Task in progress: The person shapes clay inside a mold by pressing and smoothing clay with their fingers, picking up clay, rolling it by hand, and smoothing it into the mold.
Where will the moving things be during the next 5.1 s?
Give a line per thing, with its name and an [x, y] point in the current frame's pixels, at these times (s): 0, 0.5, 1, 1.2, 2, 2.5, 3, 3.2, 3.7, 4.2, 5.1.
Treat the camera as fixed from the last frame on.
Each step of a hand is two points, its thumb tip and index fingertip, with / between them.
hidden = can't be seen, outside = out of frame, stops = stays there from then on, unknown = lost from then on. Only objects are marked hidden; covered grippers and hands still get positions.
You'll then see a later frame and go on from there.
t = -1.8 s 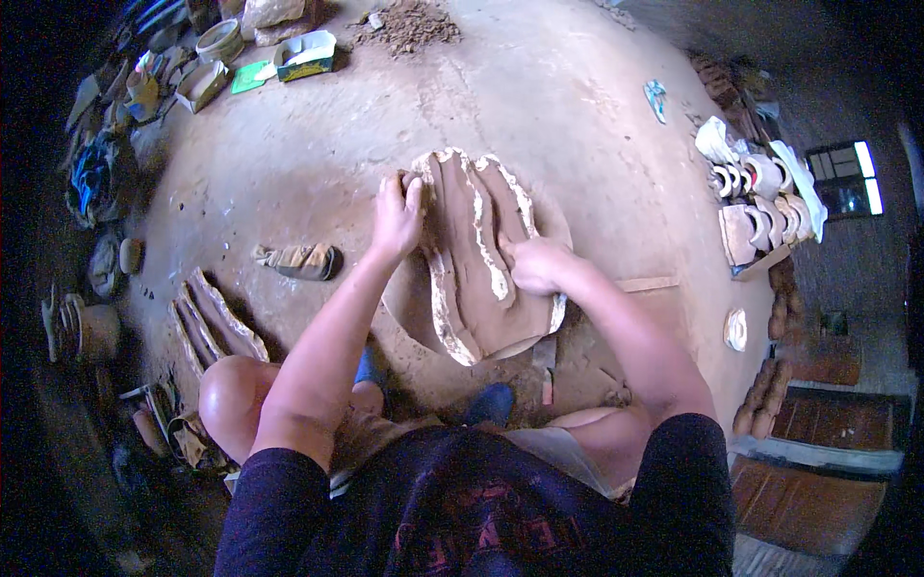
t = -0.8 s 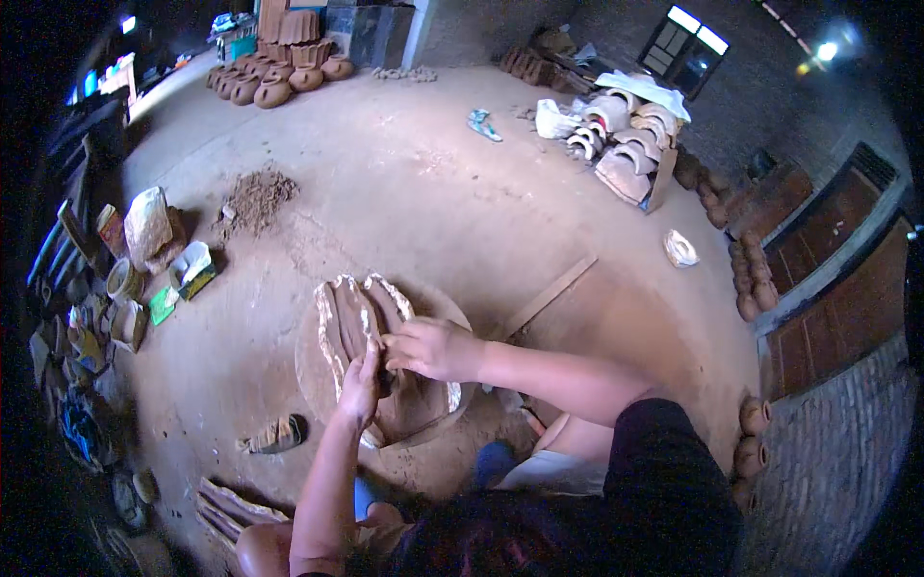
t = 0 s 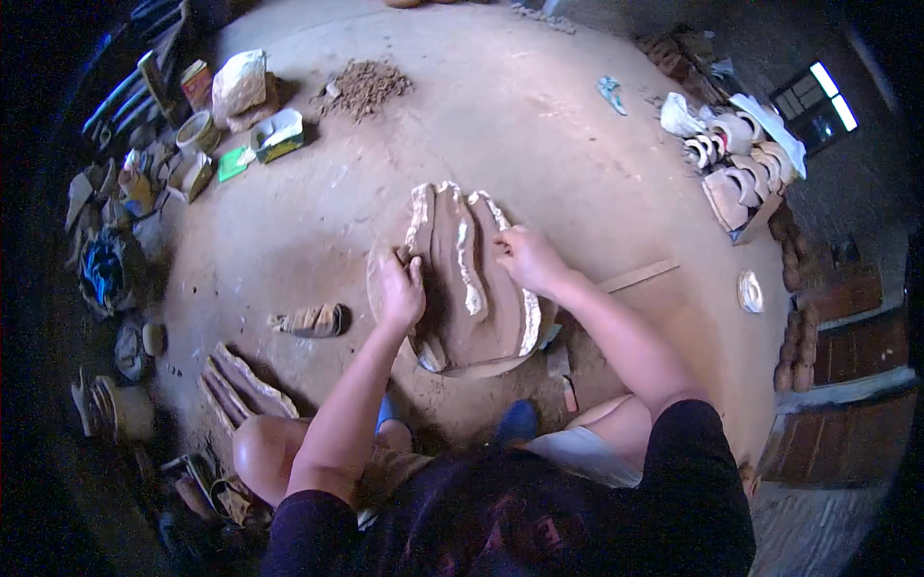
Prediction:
small lump of brown clay: [404, 257] [409, 254] [413, 238] [414, 236] [412, 239] [410, 248] [406, 260] [409, 260] [527, 320] hidden hidden
left hand: [417, 262]/[403, 251] [417, 263]/[406, 249] [419, 248]/[411, 232] [420, 246]/[413, 230] [418, 250]/[408, 232] [418, 257]/[407, 241] [416, 267]/[405, 256] [416, 267]/[406, 258] [523, 306]/[519, 312] [359, 295]/[340, 268] [410, 380]/[383, 336]
right hand: [498, 254]/[497, 246] [485, 261]/[490, 251] [496, 240]/[505, 214] [500, 230]/[509, 206] [514, 263]/[499, 237] [505, 274]/[490, 264] [477, 257]/[483, 253] [489, 284]/[491, 280] [536, 329]/[537, 307] [698, 374]/[696, 378] [634, 409]/[637, 412]

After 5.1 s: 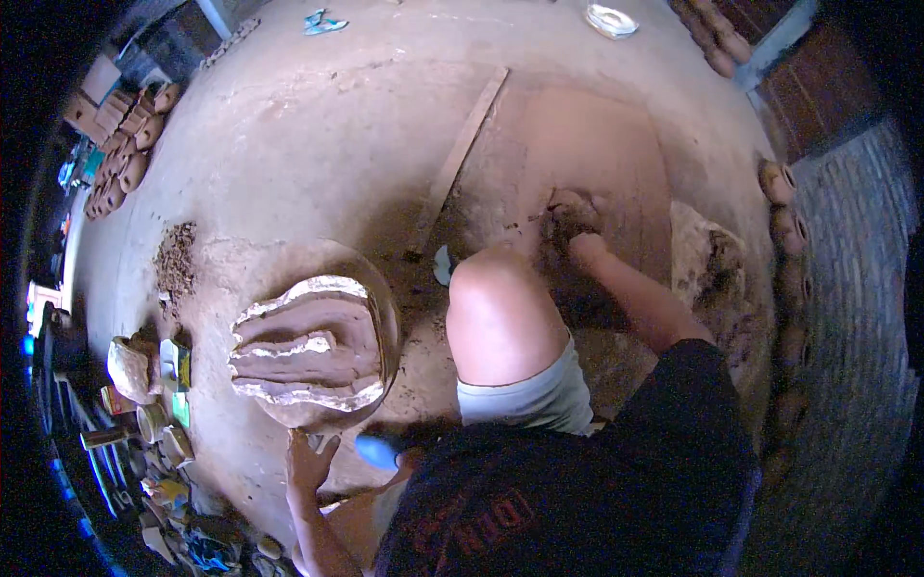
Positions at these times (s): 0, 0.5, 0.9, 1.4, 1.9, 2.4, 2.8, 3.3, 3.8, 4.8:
hand-rolled piece of brown clay: [573, 225] [535, 207] [561, 168] [565, 218] [565, 210] [291, 350] [289, 377] [274, 426] [287, 421] [261, 402]
left hand: [337, 443]/[305, 429] [347, 452]/[316, 429] [360, 451]/[316, 434] [354, 440]/[326, 426] [339, 444]/[313, 427] [236, 341]/[265, 307] [243, 405]/[265, 332] [224, 468]/[210, 365] [248, 464]/[230, 385] [234, 422]/[227, 384]
right hand: [566, 252]/[574, 250] [522, 214]/[525, 210] [561, 160]/[558, 169] [568, 218]/[572, 207] [566, 205]/[582, 206] [323, 378]/[312, 314] [259, 398]/[229, 331] [256, 430]/[231, 344] [262, 380]/[246, 357] [233, 370]/[234, 349]

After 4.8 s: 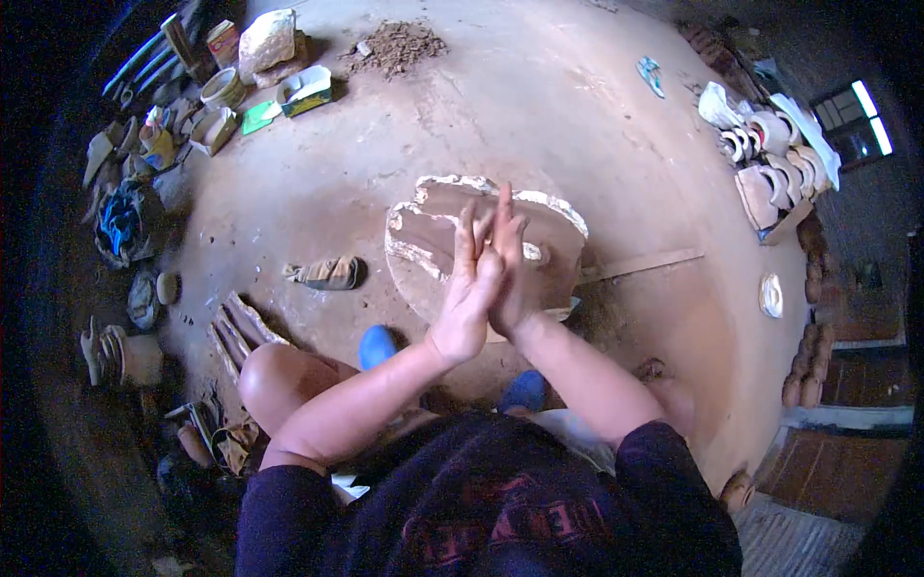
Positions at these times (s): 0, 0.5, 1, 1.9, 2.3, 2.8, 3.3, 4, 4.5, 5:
white-edged plaster mold lined with clay: [484, 234] [484, 234] [491, 247] [493, 251] [494, 251] [491, 249] [494, 245] [502, 245] [508, 242] [507, 238]
hand-rolled piece of brown clay: [492, 263] [434, 222] [397, 198] [399, 199] [399, 201] [395, 207] [400, 226] [431, 285] [427, 244] [448, 250]
left hand: [475, 248]/[469, 203] [486, 238]/[478, 258] [412, 192]/[409, 191] [416, 194]/[409, 198] [415, 196]/[409, 201] [412, 202]/[406, 207] [416, 220]/[407, 220] [446, 283]/[434, 288] [447, 244]/[440, 248] [459, 250]/[453, 234]
right hand: [531, 222]/[501, 192] [491, 269]/[490, 257] [502, 226]/[500, 219] [515, 242]/[516, 237] [525, 241]/[523, 234] [530, 240]/[531, 237] [545, 236]/[544, 228] [545, 208]/[549, 205] [519, 187]/[525, 188] [505, 199]/[505, 181]

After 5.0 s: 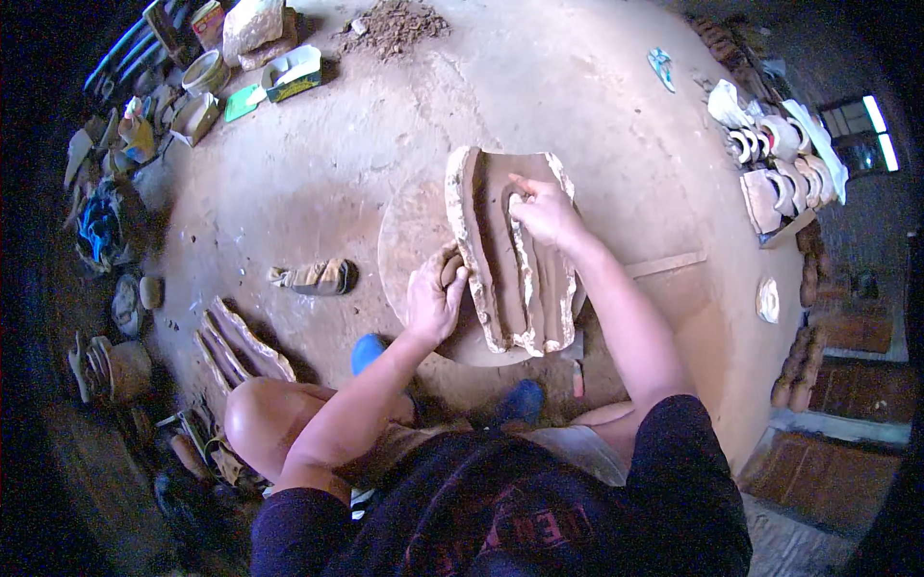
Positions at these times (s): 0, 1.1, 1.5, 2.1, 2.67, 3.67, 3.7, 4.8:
hand-rolled piece of brown clay: [450, 268] [448, 253] [447, 253] [446, 257] [451, 258] [497, 288] [497, 287] [437, 246]
left hand: [463, 269]/[456, 250] [461, 258]/[457, 235] [460, 259]/[457, 240] [460, 260]/[459, 245] [464, 261]/[462, 246] [491, 262]/[498, 286] [498, 266]/[504, 286] [447, 249]/[439, 236]
right hand: [516, 212]/[515, 188] [538, 270]/[505, 238] [537, 279]/[505, 245] [527, 344]/[503, 295] [513, 222]/[508, 214] [503, 298]/[508, 278] [506, 295]/[510, 277] [524, 180]/[524, 174]

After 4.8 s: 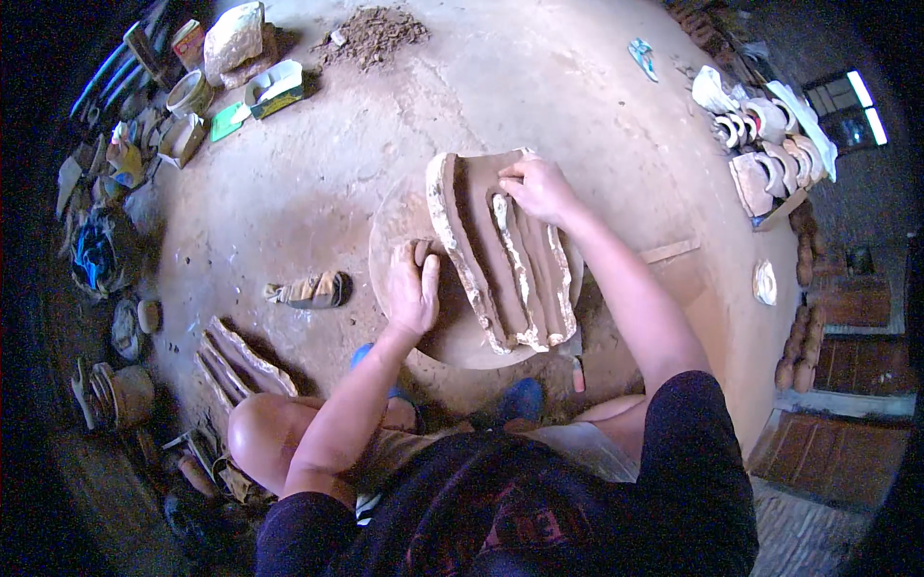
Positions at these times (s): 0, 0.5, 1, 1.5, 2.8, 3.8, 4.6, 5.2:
hand-rolled piece of brown clay: [423, 254] [436, 260] [437, 260] [436, 256] [418, 235] [410, 226] [422, 246] [417, 241]
left hand: [433, 257]/[425, 244] [444, 264]/[432, 251] [445, 265]/[433, 253] [445, 263]/[433, 250] [433, 245]/[416, 227] [429, 240]/[411, 220] [443, 260]/[432, 246] [434, 258]/[425, 240]
right hand: [506, 181]/[506, 176] [506, 195]/[513, 203] [507, 212]/[516, 214] [513, 228]/[522, 225] [556, 239]/[539, 220] [559, 366]/[532, 317] [541, 247]/[539, 246] [560, 343]/[558, 335]

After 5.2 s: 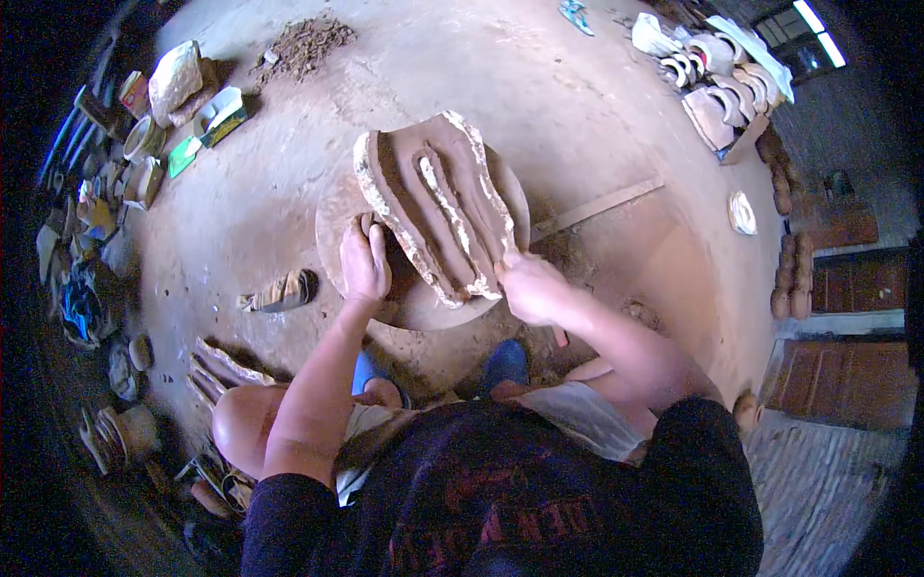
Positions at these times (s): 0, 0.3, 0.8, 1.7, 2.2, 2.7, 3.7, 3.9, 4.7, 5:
hand-rolled piece of brown clay: [367, 224] [446, 269] [636, 234] [650, 314] [650, 314] [650, 314] hidden hidden hidden hidden
left hand: [372, 228]/[363, 215] [454, 261]/[454, 263] [416, 250]/[384, 230] [337, 129]/[329, 129] [302, 144]/[293, 148] [283, 155]/[278, 161] [302, 191]/[302, 191] [324, 180]/[317, 178] [452, 129]/[444, 132] [550, 166]/[581, 173]
right hand: [513, 287]/[511, 281] [511, 312]/[519, 281] [678, 256]/[668, 251] [616, 516]/[615, 528] [589, 524]/[587, 532] [638, 482]/[637, 484] [630, 332]/[637, 329] [625, 329]/[631, 330] [714, 258]/[686, 248] [617, 312]/[632, 199]

